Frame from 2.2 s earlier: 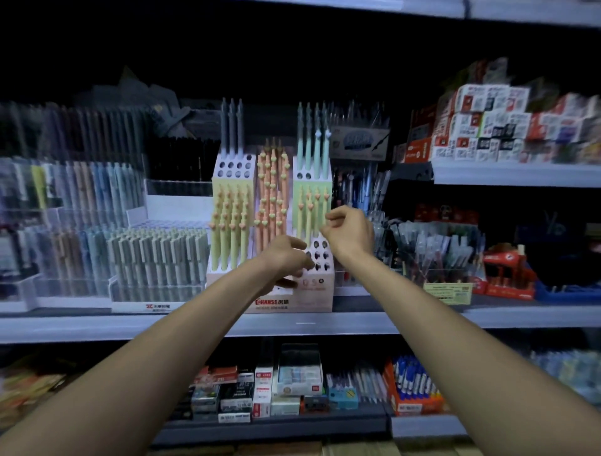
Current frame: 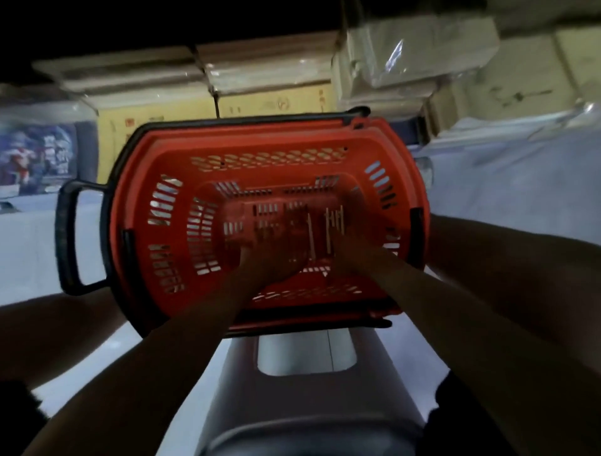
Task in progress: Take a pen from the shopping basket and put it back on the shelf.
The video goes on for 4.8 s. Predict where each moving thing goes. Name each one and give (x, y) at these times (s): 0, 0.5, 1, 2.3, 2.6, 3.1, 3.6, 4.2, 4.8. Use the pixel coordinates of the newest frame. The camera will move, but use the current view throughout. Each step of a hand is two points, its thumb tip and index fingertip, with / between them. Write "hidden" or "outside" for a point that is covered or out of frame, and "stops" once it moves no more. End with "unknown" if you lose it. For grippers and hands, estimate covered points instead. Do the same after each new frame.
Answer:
pale green pen with heart charm: (311, 236) (311, 236) (311, 228) (205, 220) (220, 238) (246, 235) (234, 217) (236, 227) (259, 215)
pale green pen with heart charm: (328, 231) (328, 231) (325, 222) (344, 224) (338, 237) (323, 223) (322, 223) (322, 239) (355, 252)

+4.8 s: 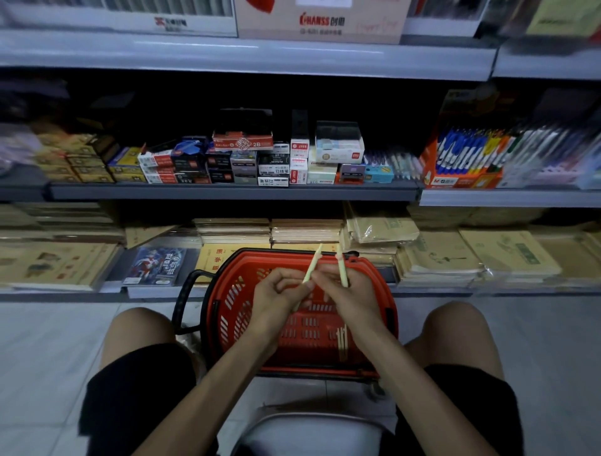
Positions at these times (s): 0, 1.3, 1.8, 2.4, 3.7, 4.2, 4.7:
pale green pen with heart charm: (308, 274) outside outside outside outside outside outside
pale green pen with heart charm: (344, 275) outside outside outside outside outside outside
left hand: (313, 285)/(306, 280) (414, 26)/(418, 18) outside outside outside outside outside
right hand: (317, 273)/(316, 268) (427, 3)/outside outside outside outside outside outside

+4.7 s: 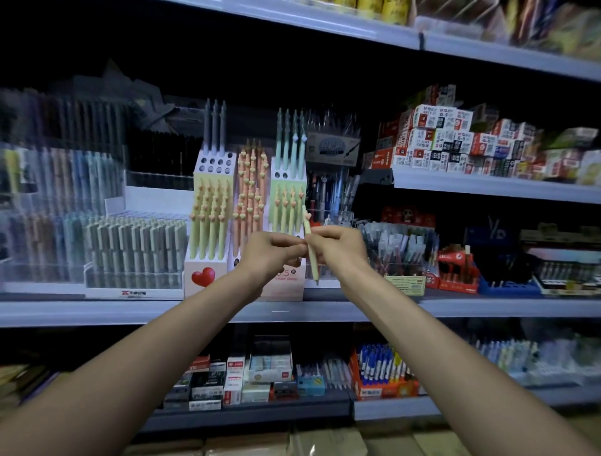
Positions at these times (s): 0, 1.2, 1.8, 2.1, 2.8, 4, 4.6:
pale green pen with heart charm: (311, 246) (305, 216) (302, 223) (302, 221) (306, 207) (300, 214) (300, 215)
left hand: (303, 249)/(304, 249) (300, 217)/(302, 219) (296, 222)/(298, 228) (294, 220)/(297, 226) (302, 206)/(302, 212) (286, 228)/(289, 234) (281, 246)/(285, 254)
right hand: (305, 238)/(307, 233) (302, 218)/(308, 213) (296, 221)/(303, 218) (300, 220)/(301, 217) (305, 209)/(307, 206) (300, 224)/(302, 221) (314, 239)/(314, 235)

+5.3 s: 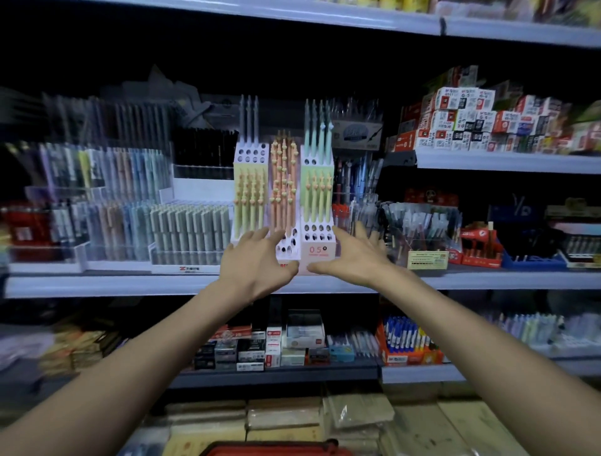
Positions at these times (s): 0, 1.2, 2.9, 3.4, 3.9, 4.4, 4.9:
left hand: (296, 261)/(282, 228) (286, 444)/(276, 391) unknown
right hand: (306, 265)/(334, 226) (295, 449)/(321, 389) unknown

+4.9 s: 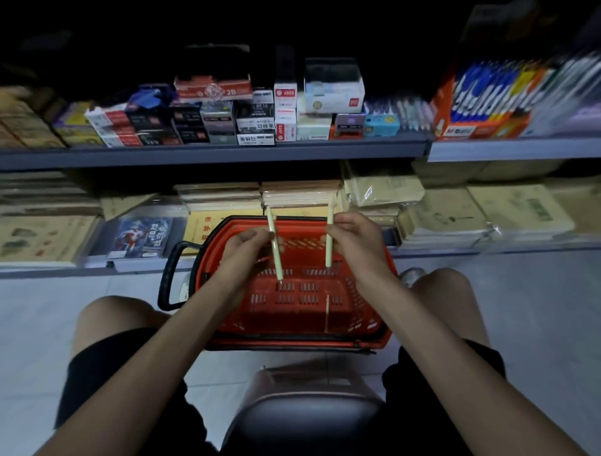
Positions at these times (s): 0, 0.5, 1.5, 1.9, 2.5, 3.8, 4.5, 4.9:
pale green pen with heart charm: (275, 245) (286, 259) (281, 260) (282, 266) (294, 243) hidden hidden hidden
pale green pen with heart charm: (330, 235) (323, 258) (341, 263) (336, 267) (347, 248) outside outside outside
left hand: (273, 235)/(279, 241) (282, 260)/(299, 259) (275, 259)/(291, 263) (278, 263)/(288, 260) (298, 242)/(290, 232) outside outside outside
right hand: (326, 227)/(329, 220) (329, 258)/(320, 251) (343, 261)/(327, 261) (332, 266)/(332, 264) (341, 254)/(343, 258) outside outside outside

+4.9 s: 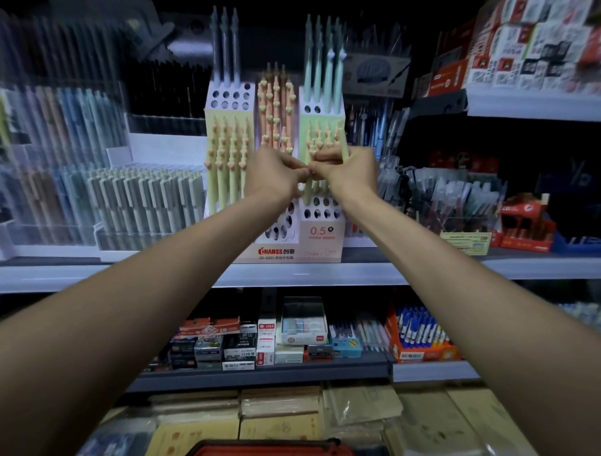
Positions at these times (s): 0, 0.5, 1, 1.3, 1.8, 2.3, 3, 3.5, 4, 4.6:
pale green pen with heart charm: (309, 173) (310, 176) (317, 163) stops
pale green pen with heart charm: (345, 149) (338, 155) (327, 160) (335, 179) (334, 216) (327, 195) (319, 170) stops
left hand: (305, 170)/(306, 171) (305, 174)/(304, 175) (292, 187)/(296, 195) (297, 204)/(304, 209) (322, 222)/(325, 216) (322, 197)/(324, 196) (316, 166)/(319, 172) (318, 167)/(316, 173) (311, 184)/(312, 195) (302, 202)/(303, 206)
right hand: (311, 168)/(315, 159) (306, 169)/(313, 165) (308, 175)/(316, 170) (333, 182)/(356, 175) (335, 199)/(334, 194) (328, 180)/(329, 173) (314, 157)/(322, 151) (315, 162)/(321, 156) (317, 174)/(320, 170) (324, 179)/(320, 185)

